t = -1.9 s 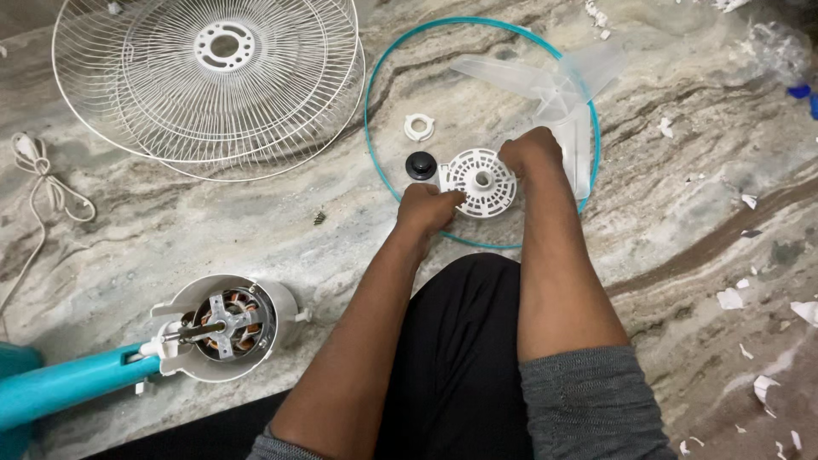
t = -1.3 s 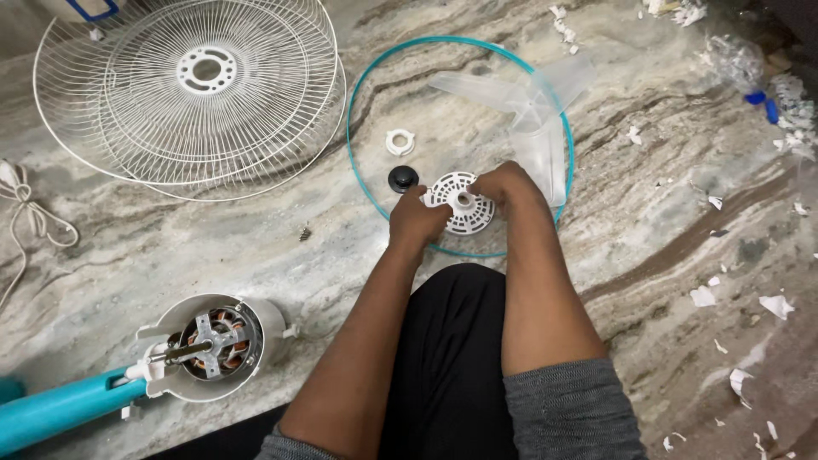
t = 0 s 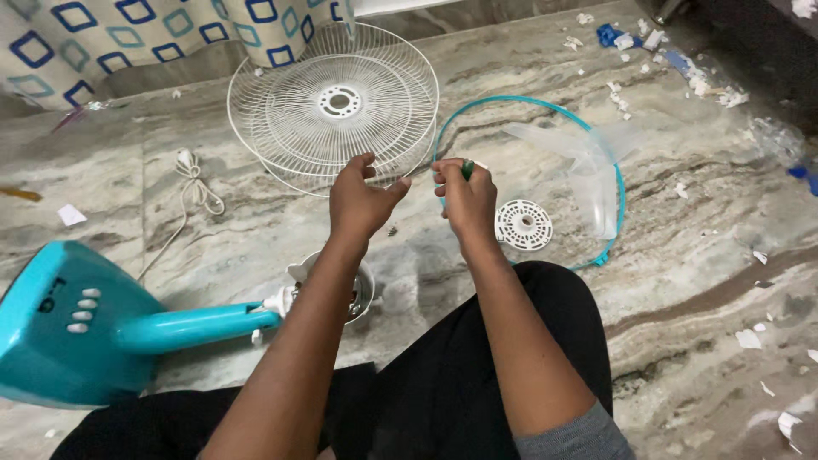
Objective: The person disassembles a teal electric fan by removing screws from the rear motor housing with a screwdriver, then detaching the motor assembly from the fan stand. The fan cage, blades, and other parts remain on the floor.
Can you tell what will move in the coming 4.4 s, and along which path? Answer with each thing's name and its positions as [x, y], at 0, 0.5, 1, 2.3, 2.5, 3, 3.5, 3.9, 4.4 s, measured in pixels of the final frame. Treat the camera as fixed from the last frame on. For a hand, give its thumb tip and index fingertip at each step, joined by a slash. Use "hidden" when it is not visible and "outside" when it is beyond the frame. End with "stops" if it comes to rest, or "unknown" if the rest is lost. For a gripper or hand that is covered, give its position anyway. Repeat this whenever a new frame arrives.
green-handled screwdriver: [467, 170] [380, 226] [341, 255] [361, 235] [371, 218] [360, 226] [362, 223] [359, 219] [358, 208]
teal fan stand with motor: [147, 333] [147, 333] [147, 333] [129, 311] [126, 306] stops
white cup-shaped rear motor housing: [348, 289] [348, 289] [348, 289] [317, 254] [310, 250] [307, 248] stops
left hand: [406, 182]/[366, 157] [335, 216]/[322, 192] [282, 285]/[299, 249] [319, 311]/[291, 248] [298, 301]/[272, 246] [292, 296]/[262, 230] [292, 291]/[269, 229] [288, 285]/[269, 234] [288, 285]/[265, 245]
right hand: [448, 166]/[433, 169] [359, 226]/[351, 198] [309, 297]/[309, 235] [334, 311]/[343, 205] [330, 288]/[353, 189] [320, 307]/[346, 199] [321, 309]/[346, 197] [323, 304]/[336, 205] [323, 306]/[333, 206]

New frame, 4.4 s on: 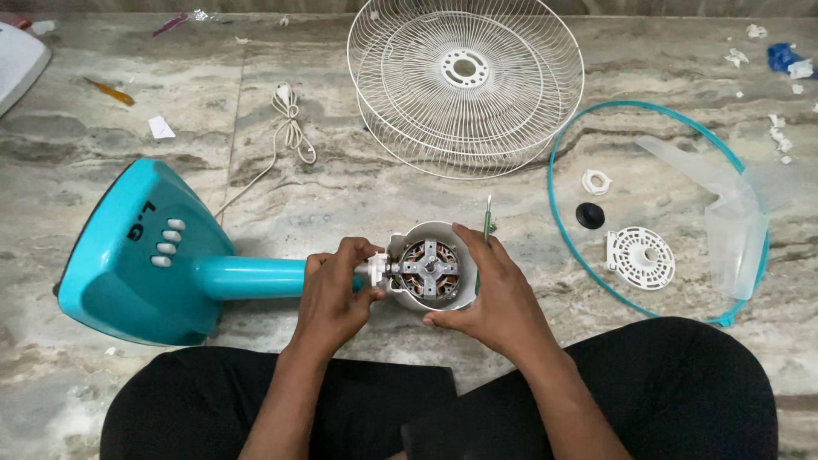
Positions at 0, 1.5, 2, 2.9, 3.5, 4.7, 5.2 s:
teal fan stand with motor: [221, 277] [213, 277] [210, 279] [206, 271] [199, 274] [207, 277] [206, 273]
left hand: [382, 294]/[371, 249] [370, 299]/[371, 228] [364, 291]/[374, 243] [364, 280]/[373, 245] [357, 279]/[365, 241] [363, 281]/[368, 241] [378, 288]/[375, 242]
right hand: [426, 334]/[455, 223] [422, 321]/[451, 218] [419, 327]/[453, 217] [424, 325]/[448, 213] [421, 329]/[447, 218] [428, 313]/[451, 217] [428, 311]/[453, 215]

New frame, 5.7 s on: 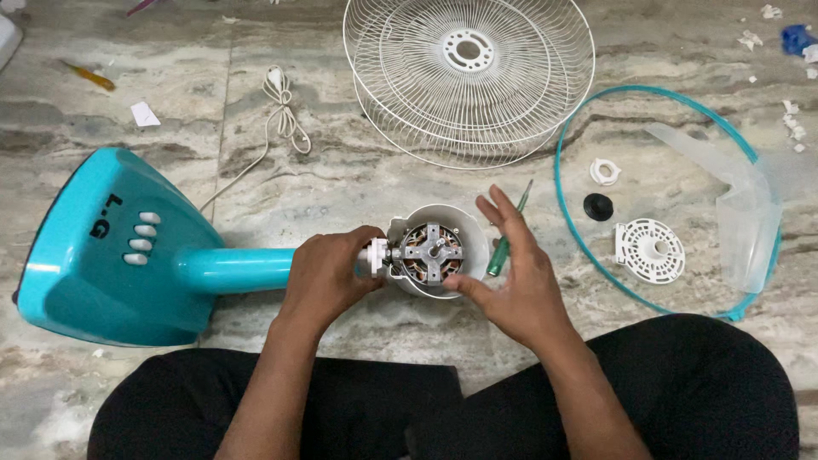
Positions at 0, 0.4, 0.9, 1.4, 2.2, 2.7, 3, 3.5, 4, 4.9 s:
green-handled screwdriver: [510, 230] [519, 240] [534, 238] [499, 257] [507, 249] [503, 237] [511, 234] [529, 240] [503, 225] [502, 226]
teal fan stand with motor: [202, 271] [204, 271] [204, 268] [207, 272] [203, 271] [189, 273] [189, 269] [185, 271] [182, 269] [184, 261]
white cup-shaped rear motor housing: [441, 250] [443, 248] [443, 248] [446, 252] [449, 254] [427, 229] [426, 230] [420, 233] [414, 233] [421, 238]
left hand: [384, 285]/[380, 237] [391, 293]/[383, 227] [392, 288]/[385, 224] [385, 278]/[383, 240] [389, 280]/[375, 239] [366, 268]/[349, 224] [370, 267]/[352, 222] [364, 268]/[347, 224] [356, 272]/[341, 222] [368, 262]/[348, 215]
right hand: [446, 282]/[495, 187] [512, 228]/[497, 201] [516, 218]/[513, 231] [478, 246]/[484, 235] [486, 231]/[485, 231] [443, 313]/[478, 200] [445, 289]/[482, 195] [478, 255]/[482, 223] [437, 303]/[485, 182] [438, 289]/[461, 201]

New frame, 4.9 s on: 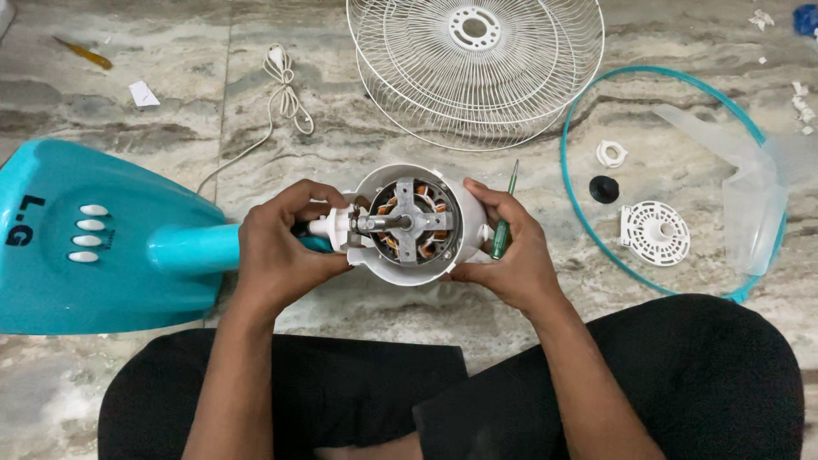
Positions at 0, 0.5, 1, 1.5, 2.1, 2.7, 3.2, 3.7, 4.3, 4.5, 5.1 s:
green-handled screwdriver: [506, 213] [512, 214] [511, 214] [504, 204] [504, 208] [509, 217] [512, 210] [513, 207] [527, 206] [534, 205] [612, 198]
white cup-shaped rear motor housing: [422, 225] [423, 218] [423, 221] [420, 211] [418, 207] [425, 210] [433, 207] [438, 207] [459, 203] [468, 203] [528, 195]
left hand: [367, 250]/[346, 201] [357, 252]/[338, 191] [356, 251]/[339, 194] [352, 251]/[335, 169] [346, 244]/[321, 164] [349, 242]/[324, 165] [352, 240]/[331, 168] [355, 240]/[325, 167] [352, 235]/[317, 165] [351, 233]/[314, 165] [365, 229]/[334, 172]
right hand: [440, 278]/[464, 187] [442, 278]/[468, 187] [444, 273]/[466, 190] [442, 271]/[473, 166] [437, 259]/[466, 171] [439, 260]/[471, 181] [450, 262]/[469, 181] [462, 255]/[473, 182] [471, 253]/[491, 179] [477, 252]/[501, 179] [539, 246]/[581, 177]

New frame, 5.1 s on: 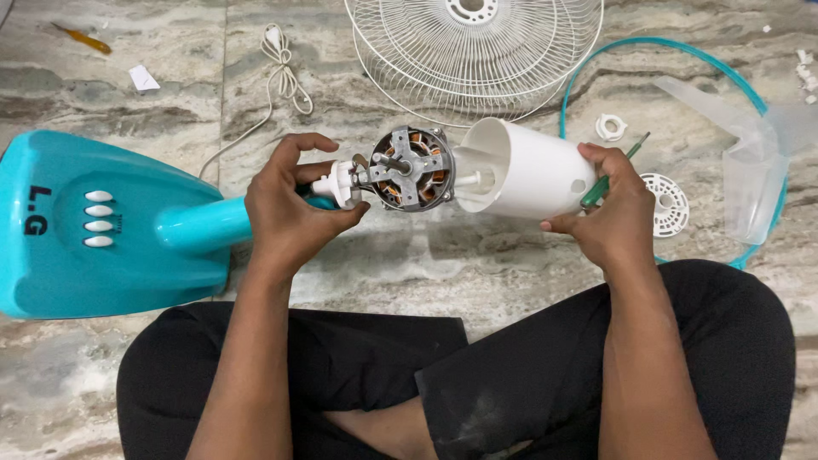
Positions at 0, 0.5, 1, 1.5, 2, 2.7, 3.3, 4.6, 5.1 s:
green-handled screwdriver: [611, 174] [627, 178] [640, 176] [596, 182] [616, 176] [725, 175] [778, 195] [766, 117] [763, 131]
teal fan stand with motor: [182, 229] [193, 226] [207, 225] [225, 228] [231, 237] stops
white cup-shaped rear motor housing: [527, 172] [550, 181] [553, 128] [507, 148] [521, 137] [653, 110] [738, 108] [712, 113] [699, 124]
left hand: [364, 207]/[332, 150] [371, 205]/[342, 154] [382, 218]/[362, 171] [390, 223]/[374, 182] [420, 163]/[389, 105] [651, 175]/[601, 35] [705, 148]/[632, 65] [678, 105]/[669, 98] [671, 104]/[651, 105]
right hand: [538, 224]/[580, 153] [555, 227]/[599, 157] [557, 208]/[608, 134] [522, 227]/[559, 142] [538, 224]/[575, 133] [664, 200]/[693, 125] outside/[783, 130] [676, 125]/[741, 96] [713, 111]/[765, 101]

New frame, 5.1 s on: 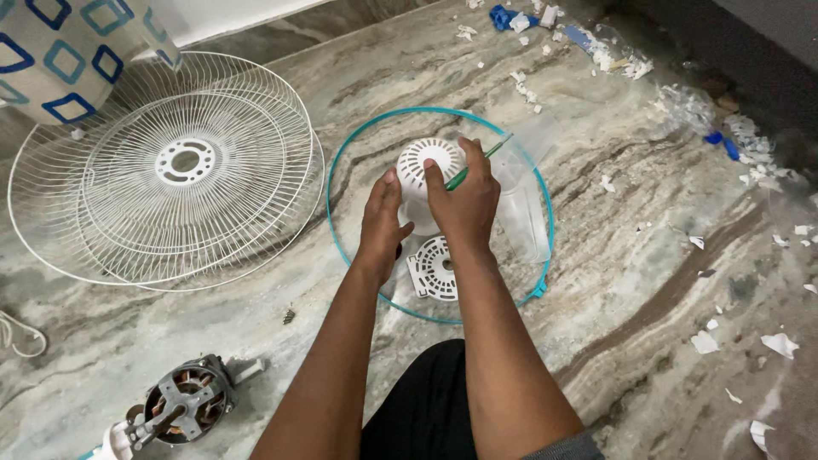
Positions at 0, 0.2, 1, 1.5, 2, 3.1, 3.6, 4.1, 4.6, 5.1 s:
green-handled screwdriver: [476, 165] [485, 184] [465, 163] [334, 224] [252, 305] [235, 310] [235, 304] [231, 313] [256, 275] [251, 274]
teal fan stand with motor: [100, 454] [100, 454] [100, 454] [100, 454] [100, 454] outside outside outside outside outside
left hand: [389, 175]/[396, 168] [412, 185]/[383, 169] [361, 166]/[339, 143] [242, 237]/[213, 193] [149, 342]/[128, 309] [124, 418]/[96, 386] [117, 420]/[99, 392] outside/[66, 404] [127, 418]/[109, 373] [130, 413]/[109, 367]
right hand: [430, 165]/[465, 140] [441, 169]/[485, 160] [412, 161]/[449, 134] [300, 217]/[317, 195] [221, 343]/[227, 296] [217, 378]/[201, 306] [210, 368]/[196, 292] [214, 377]/[198, 309] [246, 333]/[225, 280] [251, 337]/[222, 279]

